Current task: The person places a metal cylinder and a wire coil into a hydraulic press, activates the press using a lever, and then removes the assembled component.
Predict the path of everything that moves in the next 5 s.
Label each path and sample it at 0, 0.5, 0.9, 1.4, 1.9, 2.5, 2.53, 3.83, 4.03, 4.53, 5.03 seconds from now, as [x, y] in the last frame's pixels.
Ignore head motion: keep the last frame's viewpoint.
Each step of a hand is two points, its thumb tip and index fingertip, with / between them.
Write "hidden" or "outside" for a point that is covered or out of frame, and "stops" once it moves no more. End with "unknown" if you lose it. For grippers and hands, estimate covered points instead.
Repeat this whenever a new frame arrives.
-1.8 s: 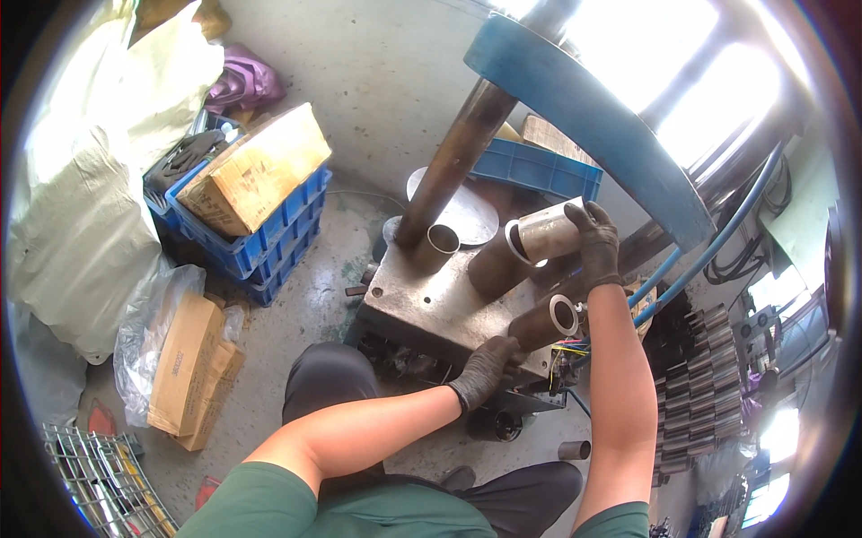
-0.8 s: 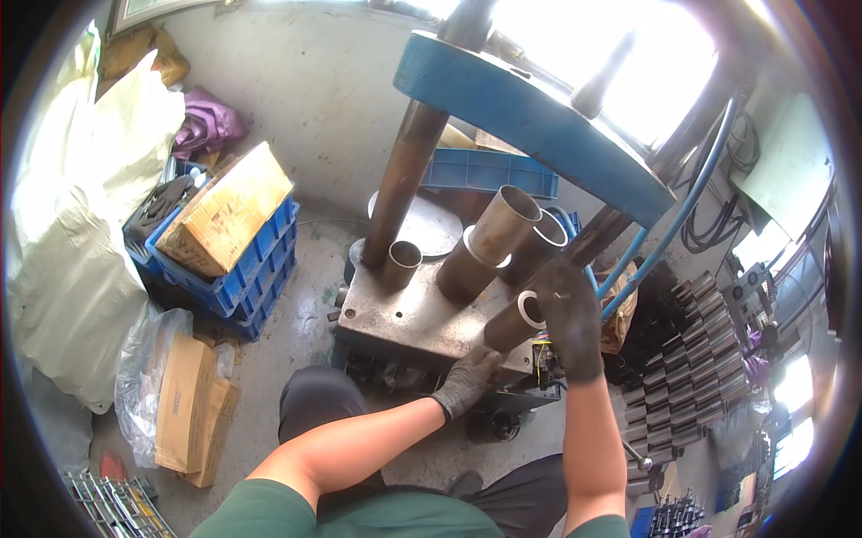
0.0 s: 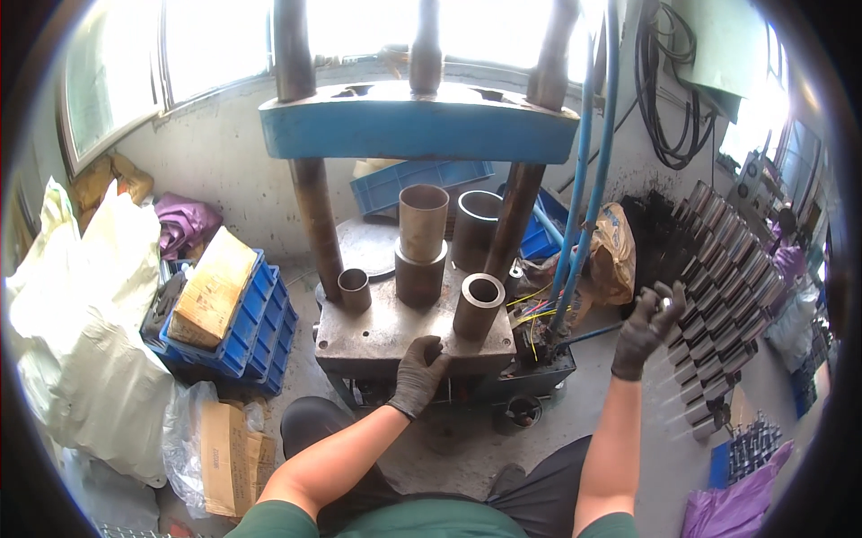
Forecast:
thick-walled steel pressing sleeve: [477, 307] [475, 307] [461, 332] [421, 174] [426, 166] [435, 185] stops
small thin-walled steel tube: [354, 289] [354, 289] [354, 289] [354, 289] [354, 289] hidden hidden [419, 138] [420, 143] stops
blue press lever with ball knob: [603, 330] [602, 334] [606, 341] [604, 340] [610, 345] [611, 349] [610, 348] [607, 354] [604, 359] [591, 391] [590, 404]
left hand: [447, 355]/[437, 339] [494, 321]/[473, 286] [464, 341]/[436, 305] [430, 187]/[399, 150] [433, 176]/[400, 154] [383, 240]/[357, 227] [376, 260]/[352, 247] [437, 145]/[402, 129] [440, 159]/[404, 147] [442, 157]/[407, 152] [447, 157]/[407, 154]
right hand: [653, 298]/[674, 285] [655, 294]/[662, 282] [661, 293]/[661, 288] [657, 289]/[656, 287] [653, 293]/[651, 290] [656, 301]/[655, 294] [656, 301]/[655, 293] [637, 318]/[636, 298] [629, 336]/[630, 315] [601, 451]/[605, 440] [589, 470]/[602, 469]

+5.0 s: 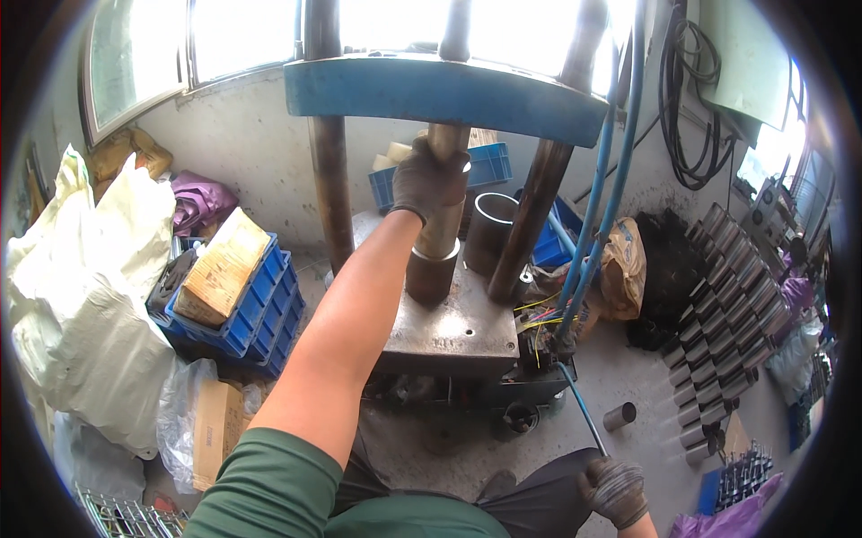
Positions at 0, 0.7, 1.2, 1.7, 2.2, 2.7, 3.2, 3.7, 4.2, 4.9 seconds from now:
small thin-walled steel tube: [448, 143] [447, 153] [448, 160] [445, 170] [446, 177] [448, 182] [456, 177] [405, 294] [373, 279] [363, 276]
blue press lever with ball knob: [587, 416] [588, 417] [589, 418] [589, 417] [588, 415] [611, 376] [614, 330] [615, 362] [603, 398] [603, 398]
left hand: [467, 157]/[428, 150] [466, 160]/[429, 151] [462, 172]/[431, 155] [461, 179]/[430, 164] [456, 190]/[429, 171] [459, 197]/[449, 168] [478, 194]/[471, 168] [429, 303]/[409, 269] [380, 280]/[379, 264] [379, 272]/[378, 259]
right hand: [580, 480]/[593, 481] [585, 474]/[597, 478] [587, 473]/[597, 475] [589, 469]/[597, 474] [589, 468]/[598, 473] [641, 367]/[642, 355] [648, 267]/[651, 235] [663, 327]/[663, 318] [539, 419]/[536, 396] [411, 343]/[434, 311]

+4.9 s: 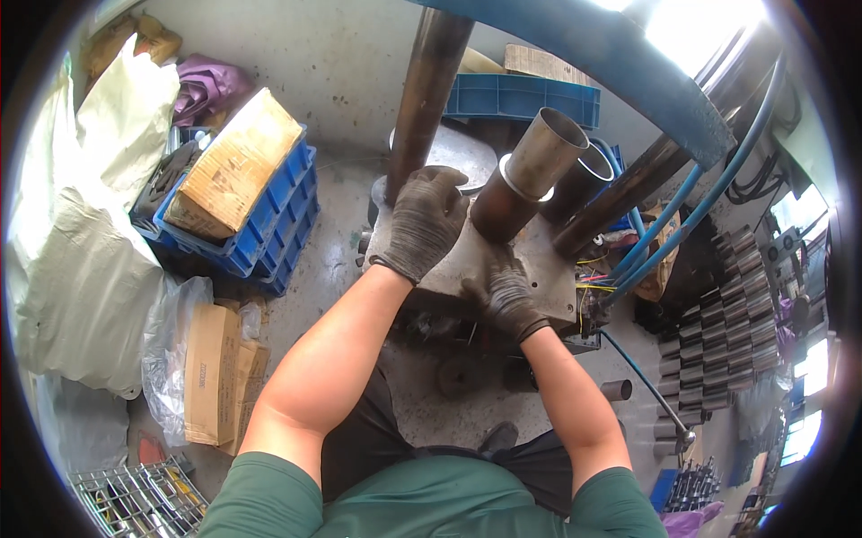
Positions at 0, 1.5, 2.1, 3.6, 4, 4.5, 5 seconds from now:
shiny steel motor housing: [543, 153] [555, 152] [572, 275] [536, 277] [547, 298] [591, 330] [578, 394]
left hand: [458, 198]/[460, 182] [515, 226]/[508, 209] [560, 307]/[546, 255] [499, 247]/[516, 265] [532, 311]/[511, 256] [535, 359]/[546, 285] [512, 328]/[530, 296]
right hand: [463, 282]/[489, 249] [562, 135]/[598, 118] [621, 291]/[575, 265] [565, 330]/[559, 320] [573, 329]/[563, 317] [585, 334]/[566, 317] [568, 388]/[558, 385]

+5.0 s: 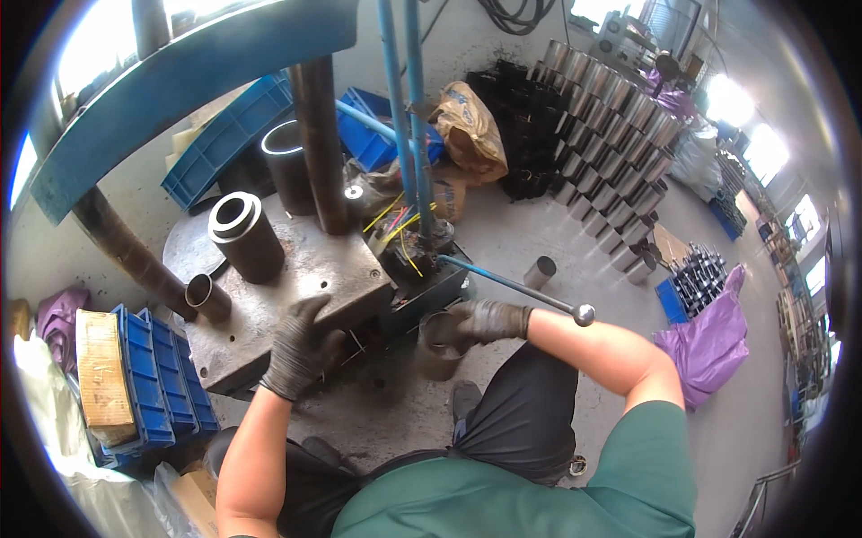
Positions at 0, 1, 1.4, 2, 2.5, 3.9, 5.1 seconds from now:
shiny steel motor housing: [439, 346] [561, 329] [550, 295] [560, 287] stops
wide dark steel support cylinder: [249, 243] [249, 243] [249, 243] [249, 243] [249, 243] [250, 240] [327, 262]
left hand: [336, 335]/[325, 299] [282, 299]/[277, 283] [270, 305]/[264, 288] [271, 303]/[266, 288] [279, 301]/[274, 286] [246, 270]/[245, 261] [279, 260]/[256, 240]
right hand: [456, 330]/[448, 333] [547, 326]/[549, 334] [551, 295]/[555, 299] [500, 339]/[502, 329] [491, 367]/[490, 367] [266, 292]/[259, 282] [342, 269]/[353, 220]

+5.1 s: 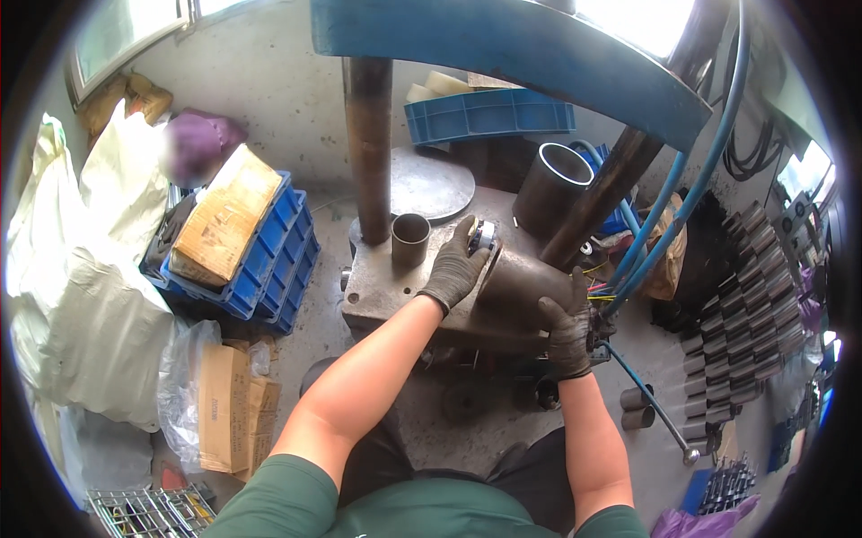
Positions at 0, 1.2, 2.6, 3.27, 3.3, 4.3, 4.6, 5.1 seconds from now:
thick-walled steel pressing sleeve: hidden [584, 336] [552, 286] [557, 278] stops
wide dark steel support cylinder: [523, 285] [506, 296] [484, 245] [486, 213] stops
wire coil stator with colored leads: [480, 239] [417, 290] [417, 290] [425, 289] [423, 289] [520, 346] [530, 360] [529, 354]
left hand: [481, 253]/[469, 220] [558, 324]/[566, 287] [490, 290]/[478, 282] [429, 285]/[417, 277] [427, 294]/[415, 282] [497, 343]/[497, 345] [510, 354]/[516, 344] [510, 364]/[514, 357]
right hand: [543, 304]/[568, 269] [613, 331]/[605, 321] [571, 310]/[583, 282] [550, 331]/[548, 319] [551, 329]/[548, 317] [548, 338]/[511, 344] [550, 341]/[515, 340] [541, 356]/[517, 336]

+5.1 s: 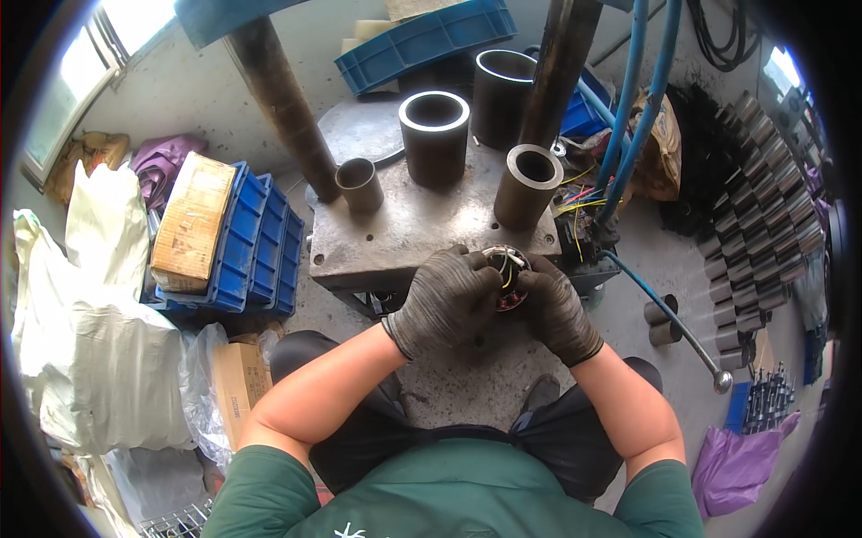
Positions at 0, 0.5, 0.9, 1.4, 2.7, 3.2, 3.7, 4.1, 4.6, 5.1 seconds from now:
wire coil stator with colored leads: [505, 278] [518, 282] [552, 310] [628, 437] [574, 514] [609, 492] hidden hidden hidden hidden
left hand: [491, 293]/[493, 284] [494, 305]/[514, 295] [459, 256]/[474, 242] [465, 291]/[490, 279] [404, 328]/[420, 320] [402, 325]/[420, 318] [463, 310]/[462, 299] [299, 285]/[289, 268] [117, 512]/[113, 509] outside
right hand: [524, 278]/[494, 261] [520, 283]/[515, 260] [560, 309]/[556, 293] [623, 430]/[625, 428] [562, 500]/[565, 497] [609, 482]/[616, 480] [524, 398]/[516, 377] [535, 328]/[523, 314] [522, 306]/[510, 295] [504, 309]/[491, 301]

